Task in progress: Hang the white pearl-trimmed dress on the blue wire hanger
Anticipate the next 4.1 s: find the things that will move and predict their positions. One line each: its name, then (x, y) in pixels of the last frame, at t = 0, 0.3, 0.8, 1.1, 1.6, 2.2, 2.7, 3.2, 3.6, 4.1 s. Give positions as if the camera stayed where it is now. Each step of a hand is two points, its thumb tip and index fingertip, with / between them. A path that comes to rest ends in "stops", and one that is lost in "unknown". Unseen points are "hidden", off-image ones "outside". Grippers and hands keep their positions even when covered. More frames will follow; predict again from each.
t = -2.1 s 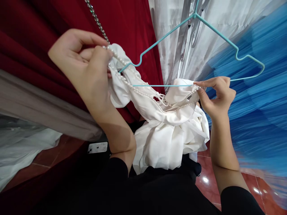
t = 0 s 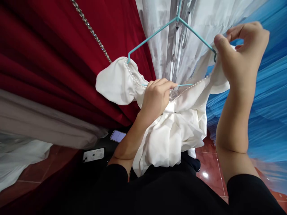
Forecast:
white pearl-trimmed dress: (173, 121) (172, 122) (168, 120) (166, 119) (167, 123) (171, 124) (170, 123) (171, 122) (172, 124) (169, 124)
left hand: (167, 87)/(177, 88) (167, 86)/(177, 87) (152, 75)/(141, 58) (111, 60)/(119, 55) (148, 96)/(149, 95) (161, 87)/(170, 84) (155, 86)/(164, 84) (154, 86)/(164, 84) (161, 88)/(172, 85) (138, 95)/(134, 95)
right hand: (221, 40)/(221, 43) (203, 68)/(197, 69) (177, 88)/(172, 86) (178, 88)/(173, 85) (174, 89)/(167, 84) (205, 75)/(206, 67) (231, 65)/(226, 61) (249, 73)/(250, 68) (195, 94)/(191, 93) (189, 87)/(186, 88)

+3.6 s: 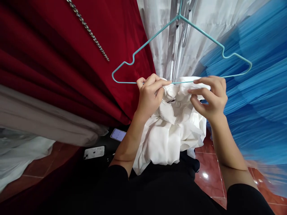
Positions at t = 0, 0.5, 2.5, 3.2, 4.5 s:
white pearl-trimmed dress: (171, 124) (167, 124) (171, 119) (170, 120) (164, 119)
blue wire hanger: (180, 51) (181, 51) (176, 53) stops
left hand: (160, 87)/(171, 84) (137, 94)/(133, 94) (167, 88)/(176, 91) (164, 87)/(174, 88) (117, 78)/(111, 79)
right hand: (194, 93)/(190, 92) (188, 87)/(185, 88) unknown

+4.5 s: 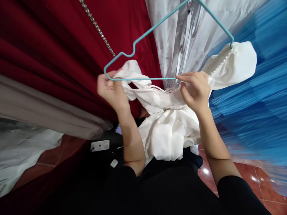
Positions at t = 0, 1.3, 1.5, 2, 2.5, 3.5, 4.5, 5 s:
white pearl-trimmed dress: (170, 115) (176, 120) (176, 118) (178, 121) (173, 122) (172, 121) (177, 115) (174, 118)
blue wire hanger: (184, 43) (184, 41) (179, 41) (191, 43) (190, 42) (191, 41) (187, 41) (188, 42)
left hand: (122, 72)/(116, 73) (164, 79)/(175, 80) (162, 80)/(173, 80) (170, 82)/(181, 81) (139, 94)/(141, 90) (171, 61)/(173, 67) (174, 82)/(183, 84) (174, 82)/(182, 84)
right hand: (184, 84)/(176, 79) (260, 45)/(271, 34) (260, 62)/(272, 54) (194, 89)/(193, 88) (195, 85)/(191, 85) (194, 86)/(192, 86) (271, 37)/(271, 30) (179, 88)/(175, 75)

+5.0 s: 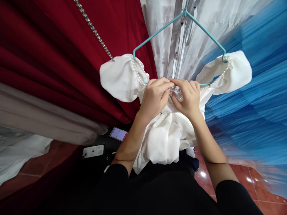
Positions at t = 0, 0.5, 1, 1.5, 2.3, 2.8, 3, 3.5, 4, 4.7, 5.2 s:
left hand: (170, 87)/(177, 88) (108, 53)/(114, 47) (140, 92)/(142, 91) (158, 86)/(167, 85) (152, 85)/(162, 84) (159, 85)/(167, 83) (153, 88)/(155, 85) (99, 73)/(90, 59) (132, 46)/(132, 43) (170, 84)/(179, 87) (170, 85)/(180, 87)
right hand: (174, 92)/(170, 80) (178, 91)/(170, 85) (179, 90)/(169, 86) (184, 89)/(176, 82) (236, 74)/(236, 76) (190, 84)/(185, 81) (190, 84)/(184, 81) (196, 84)/(188, 83) (196, 87)/(188, 84) (232, 88)/(246, 84) (251, 50)/(275, 34)

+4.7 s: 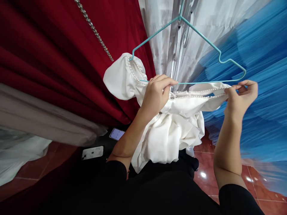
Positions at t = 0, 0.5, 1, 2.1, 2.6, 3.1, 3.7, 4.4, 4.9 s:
left hand: (168, 84)/(178, 87) (168, 85)/(179, 87) (170, 85)/(180, 87) (137, 72)/(130, 55) (99, 64)/(98, 53) (112, 83)/(109, 81) (156, 91)/(159, 91) (160, 83)/(168, 81) (158, 81)/(165, 80)
right hand: (227, 88)/(240, 84) (244, 52)/(264, 38) (242, 53)/(253, 33) (173, 88)/(168, 87) (177, 88)/(170, 87) (180, 85)/(173, 87) (176, 87)/(169, 89) (214, 72)/(221, 60) (224, 78)/(222, 75)

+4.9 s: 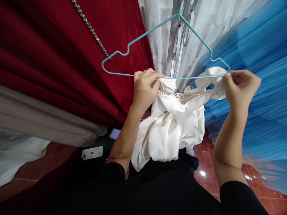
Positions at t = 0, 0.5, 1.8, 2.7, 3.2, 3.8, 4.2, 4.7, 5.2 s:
blue wire hanger: (174, 48) (177, 50) (183, 50) (178, 51) (182, 53) (179, 50) (175, 50) (180, 51) (174, 50)
left hand: (158, 81)/(165, 80) (163, 83)/(168, 81) (171, 82)/(183, 80) (170, 84)/(181, 87) (170, 87)/(180, 87) (109, 53)/(111, 47) (127, 85)/(125, 84) (159, 84)/(164, 82) (155, 82)/(161, 83)
right hand: (224, 77)/(223, 74) (187, 81)/(181, 78) (190, 84)/(188, 83) unknown

